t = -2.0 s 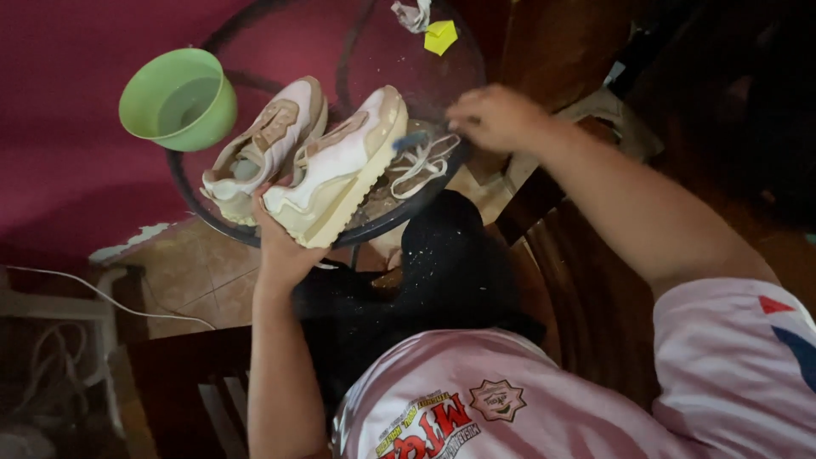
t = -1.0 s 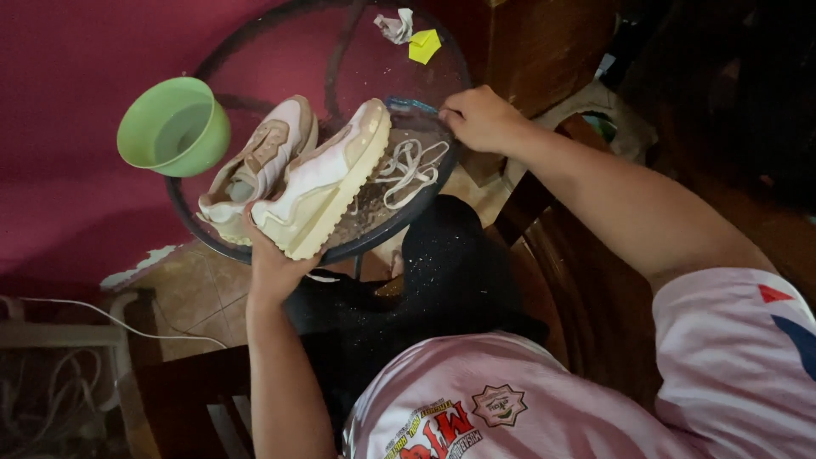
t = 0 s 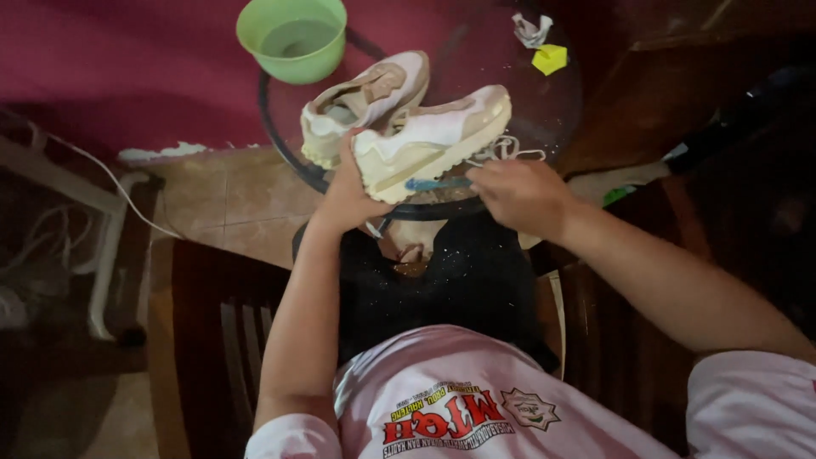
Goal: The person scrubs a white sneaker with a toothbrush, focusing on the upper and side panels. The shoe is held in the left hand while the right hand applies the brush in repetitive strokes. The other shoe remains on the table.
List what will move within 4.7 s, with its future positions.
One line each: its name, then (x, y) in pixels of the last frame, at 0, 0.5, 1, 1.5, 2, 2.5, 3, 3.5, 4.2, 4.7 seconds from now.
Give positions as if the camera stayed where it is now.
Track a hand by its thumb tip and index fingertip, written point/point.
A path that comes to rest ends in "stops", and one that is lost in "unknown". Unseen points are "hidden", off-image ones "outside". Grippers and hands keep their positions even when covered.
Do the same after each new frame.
blue toothbrush: (449, 182) (433, 188) (508, 135) (536, 132) (540, 127) (548, 117) (492, 161) (449, 185) (524, 139) (547, 117)
right hand: (478, 188)/(473, 170) (456, 192)/(464, 186) (533, 148)/(525, 140) (561, 133)/(547, 127) (566, 128)/(548, 116) (564, 127)/(558, 134) (524, 171)/(517, 159) (474, 194)/(466, 184) (555, 143)/(536, 134) (567, 124)/(556, 125)

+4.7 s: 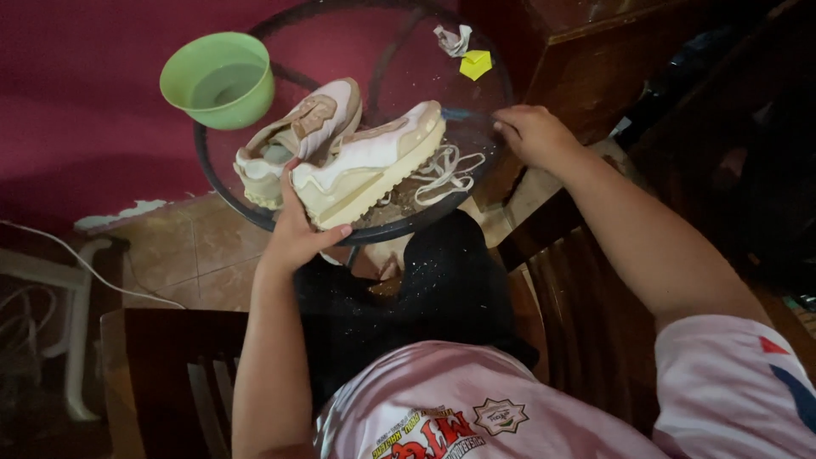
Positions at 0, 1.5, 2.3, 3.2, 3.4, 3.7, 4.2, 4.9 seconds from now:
white and beige sneaker: (367, 167) (401, 138) (372, 181) (343, 199) (366, 190) (366, 190) (363, 194) (353, 194)
blue toothbrush: (479, 120) (492, 113) (428, 227) (414, 203) (392, 243) (407, 215) (422, 187) (423, 172)
left hand: (352, 230)/(288, 160) (453, 192)/(438, 120) (410, 236)/(393, 199) (333, 259)/(311, 235) (336, 257)/(315, 232) (334, 258)/(306, 233) (331, 263)/(307, 237) (321, 270)/(296, 239)
right hand: (499, 123)/(490, 126) (439, 173)/(468, 107) (463, 220)/(445, 201) (426, 211)/(418, 205) (417, 238)/(409, 229) (426, 218)/(412, 205) (438, 194)/(434, 182) (448, 183)/(442, 175)

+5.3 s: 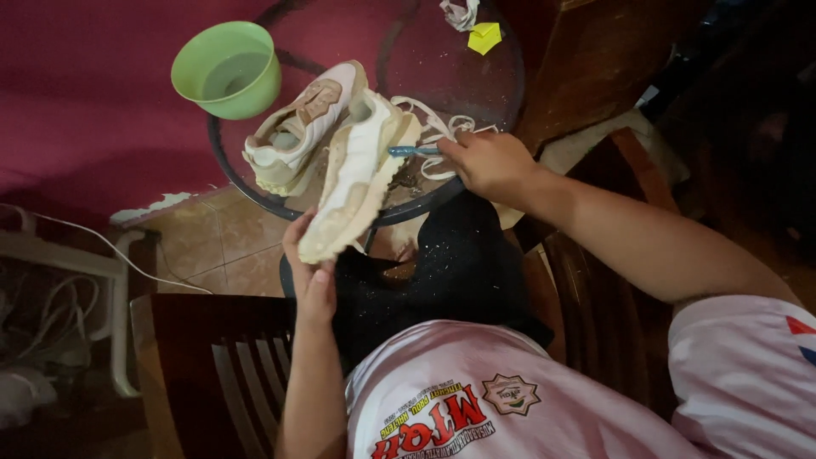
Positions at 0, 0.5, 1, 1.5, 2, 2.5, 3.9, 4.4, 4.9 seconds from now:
white and beige sneaker: (358, 172) (368, 182) (365, 176) (361, 174) (358, 174) (356, 175) (354, 178) (370, 183) (371, 183)
blue toothbrush: (430, 150) (447, 138) (394, 217) (383, 226) (431, 159) (469, 107) (455, 128) (413, 222) (401, 241)
left hand: (324, 257)/(300, 219) (395, 258)/(335, 214) (334, 241)/(307, 219) (310, 232)/(302, 218) (301, 231)/(302, 219) (298, 228)/(302, 217) (321, 236)/(307, 219) (376, 273)/(325, 221) (385, 266)/(328, 219)
right hand: (455, 160)/(442, 144) (470, 154)/(465, 141) (426, 216)/(417, 206) (420, 219)/(406, 212) (447, 165)/(442, 158) (488, 119)/(485, 116) (469, 140)/(457, 132) (435, 218)/(428, 205) (440, 231)/(422, 217)

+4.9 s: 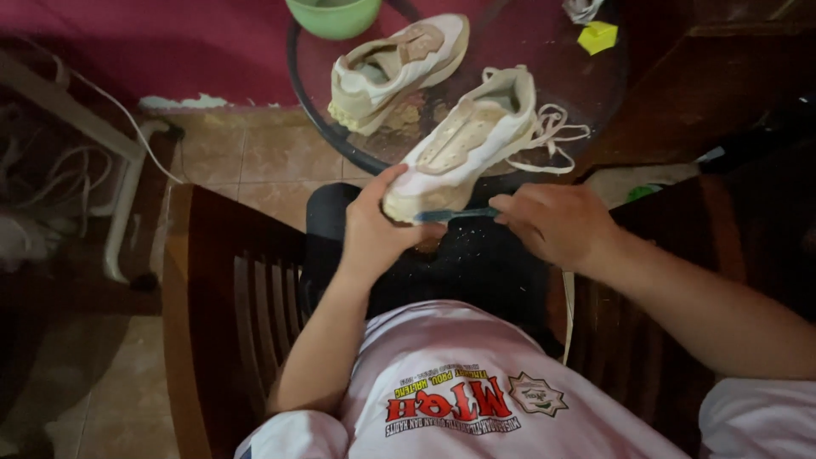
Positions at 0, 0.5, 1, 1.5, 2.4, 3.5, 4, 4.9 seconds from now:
white and beige sneaker: (462, 144) (469, 148) (469, 144) (465, 135) (463, 137) (439, 123) stops
blue toothbrush: (463, 213) (472, 221) (468, 222) (461, 212) (490, 182) (522, 125) (543, 125) (513, 137)
left hand: (448, 231)/(403, 167) (462, 233)/(415, 176) (462, 227)/(417, 175) (446, 224)/(408, 164) (432, 227)/(398, 161) (356, 161)/(349, 141) (374, 158)/(362, 153) (368, 150)/(361, 143)
right hand: (505, 215)/(493, 195) (528, 230)/(497, 211) (532, 249)/(497, 214) (516, 213)/(488, 202) (536, 177)/(514, 170) (556, 147)/(540, 123) (576, 132)/(564, 115) (562, 144)/(548, 131)

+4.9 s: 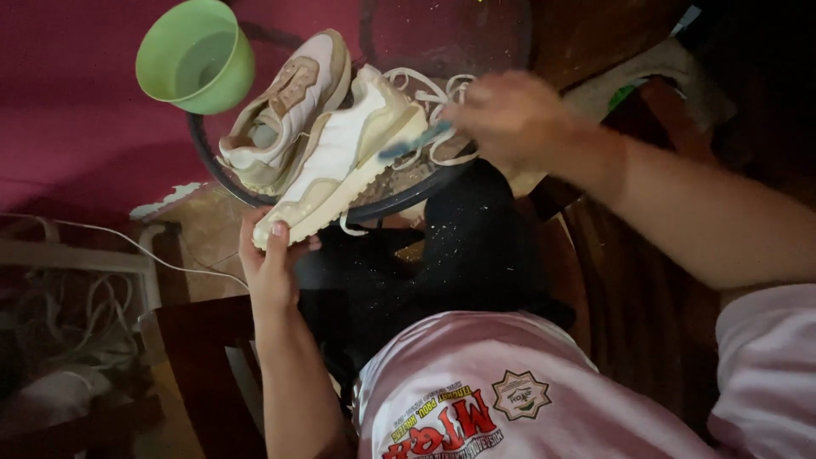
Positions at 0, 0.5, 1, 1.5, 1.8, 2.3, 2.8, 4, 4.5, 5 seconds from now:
blue toothbrush: (425, 136) (405, 168) (419, 152) (406, 161) (447, 118) (449, 117) (439, 131) (471, 68) (451, 111) (457, 92)
left hand: (279, 223)/(276, 213) (287, 230)/(279, 213) (292, 229)/(288, 215) stops
right hand: (476, 122)/(457, 115) (436, 149)/(440, 154) (458, 129)/(444, 133) (438, 133)/(432, 139) (492, 96)/(473, 84) (503, 106)/(472, 92) (483, 114)/(460, 103) (505, 67)/(500, 62) (493, 90)/(484, 80) (500, 85)/(488, 76)

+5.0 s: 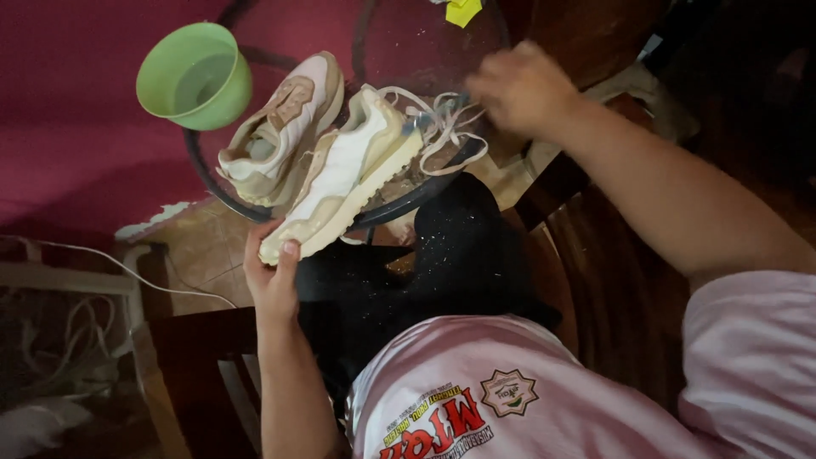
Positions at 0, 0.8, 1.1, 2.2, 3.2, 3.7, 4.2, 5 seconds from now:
white and beige sneaker: (345, 173) (341, 173) (343, 173) (344, 173) (343, 176) (346, 177) (396, 138) (393, 138)
blue toothbrush: (444, 110) (405, 161) (411, 163) (427, 154) (424, 155) (457, 106) (476, 19) (445, 105)
left hand: (290, 240)/(283, 223) (290, 238)/(280, 222) (291, 239)/(285, 222) (290, 238)/(284, 223) (293, 242)/(284, 225) (284, 241)/(279, 224) (296, 161)/(298, 139) (446, 217)/(398, 131)
right hand: (482, 103)/(471, 95) (434, 144)/(419, 137) (452, 151)/(441, 138) (462, 135)/(444, 129) (465, 133)/(443, 126) (489, 98)/(475, 94) (493, 108)/(442, 61) (415, 179)/(429, 123)

